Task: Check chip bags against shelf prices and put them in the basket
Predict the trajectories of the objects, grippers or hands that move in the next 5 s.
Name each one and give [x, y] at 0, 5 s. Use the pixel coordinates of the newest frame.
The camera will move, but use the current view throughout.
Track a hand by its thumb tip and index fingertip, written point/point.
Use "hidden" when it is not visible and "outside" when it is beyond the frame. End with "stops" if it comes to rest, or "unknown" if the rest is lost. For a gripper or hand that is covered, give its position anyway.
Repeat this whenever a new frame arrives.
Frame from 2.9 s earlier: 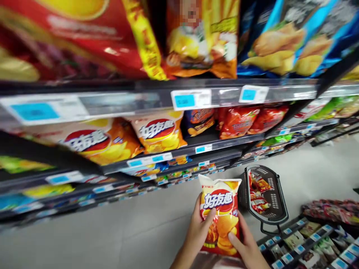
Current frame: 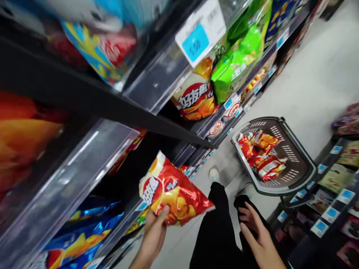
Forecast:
right hand: [242, 222]/[243, 203] [260, 148]/[261, 150]

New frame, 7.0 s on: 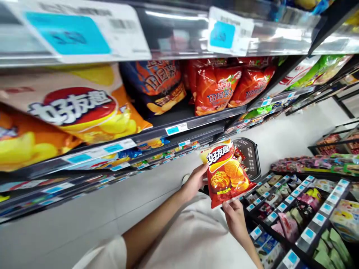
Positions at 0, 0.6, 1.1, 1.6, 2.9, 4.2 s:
red and yellow chip bag: [226, 173] [208, 177] [207, 175] [204, 172] [197, 173] [203, 177]
left hand: [210, 164]/[215, 166] [189, 170]/[196, 166] [188, 171]/[195, 164] [189, 166]/[194, 162] [183, 168]/[188, 163] [193, 169]/[196, 166]
right hand: [223, 203]/[222, 201] [205, 214]/[212, 220] [204, 212]/[210, 218] [214, 201]/[214, 199] [229, 187]/[221, 184] [231, 189]/[224, 186]

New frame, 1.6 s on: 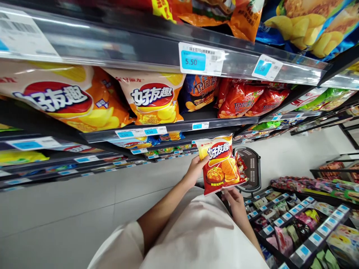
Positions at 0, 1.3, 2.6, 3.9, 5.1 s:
red and yellow chip bag: [220, 164] [213, 165] [218, 169] [250, 173] [249, 165]
left hand: [212, 156]/[212, 156] [206, 156]/[206, 156] [214, 159]/[212, 159] [249, 163]/[241, 164] [244, 162]/[241, 166]
right hand: [225, 190]/[223, 191] [240, 181]/[231, 179] [241, 183]/[233, 181] [262, 183]/[258, 180] [258, 176]/[256, 174]

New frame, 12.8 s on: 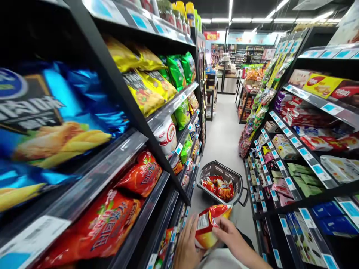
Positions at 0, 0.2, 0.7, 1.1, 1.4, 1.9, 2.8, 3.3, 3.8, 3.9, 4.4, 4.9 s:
red and yellow chip bag: [212, 225] [210, 224] [194, 213] [190, 222] [196, 228] [206, 236] [209, 219] [211, 214] [212, 217] stops
left hand: [203, 241]/[197, 216] [200, 237]/[195, 214] [189, 231]/[181, 214] [194, 235]/[186, 225] [197, 239]/[191, 225] [204, 242]/[199, 226] [194, 234]/[196, 214] [195, 242]/[196, 220] [196, 244]/[198, 224] [197, 244]/[199, 224] stops
right hand: [213, 230]/[213, 231] [213, 231]/[210, 233] [217, 219]/[210, 212] [218, 223]/[218, 196] [222, 236]/[215, 202] [223, 264]/[209, 214] [215, 229]/[216, 212] [221, 209]/[218, 207] [220, 213]/[217, 210] stops

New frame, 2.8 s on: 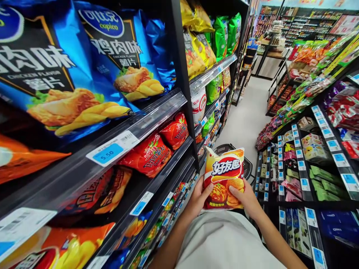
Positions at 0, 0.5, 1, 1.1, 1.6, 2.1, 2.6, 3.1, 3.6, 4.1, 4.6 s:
red and yellow chip bag: [224, 179] [226, 177] [226, 179] [226, 179] [227, 180] [226, 180] [222, 179] [223, 172] [216, 174] [186, 177] [174, 160]
left hand: [212, 182]/[213, 173] [212, 188]/[212, 178] [212, 190]/[213, 181] [212, 190]/[213, 181] [213, 190]/[215, 183] [213, 190]/[215, 183] [211, 189]/[206, 180] [227, 176]/[220, 177] [219, 174]/[215, 179] [189, 174]/[185, 179] [176, 159]/[168, 160]
right hand: [229, 185]/[230, 177] [236, 175]/[231, 175] [234, 178]/[230, 177] [235, 179]/[231, 177] [235, 179]/[231, 178] [234, 179]/[231, 178] [226, 184]/[227, 175] [230, 176]/[227, 165] [244, 161]/[237, 159] [240, 155]/[238, 155] [235, 148]/[234, 149]

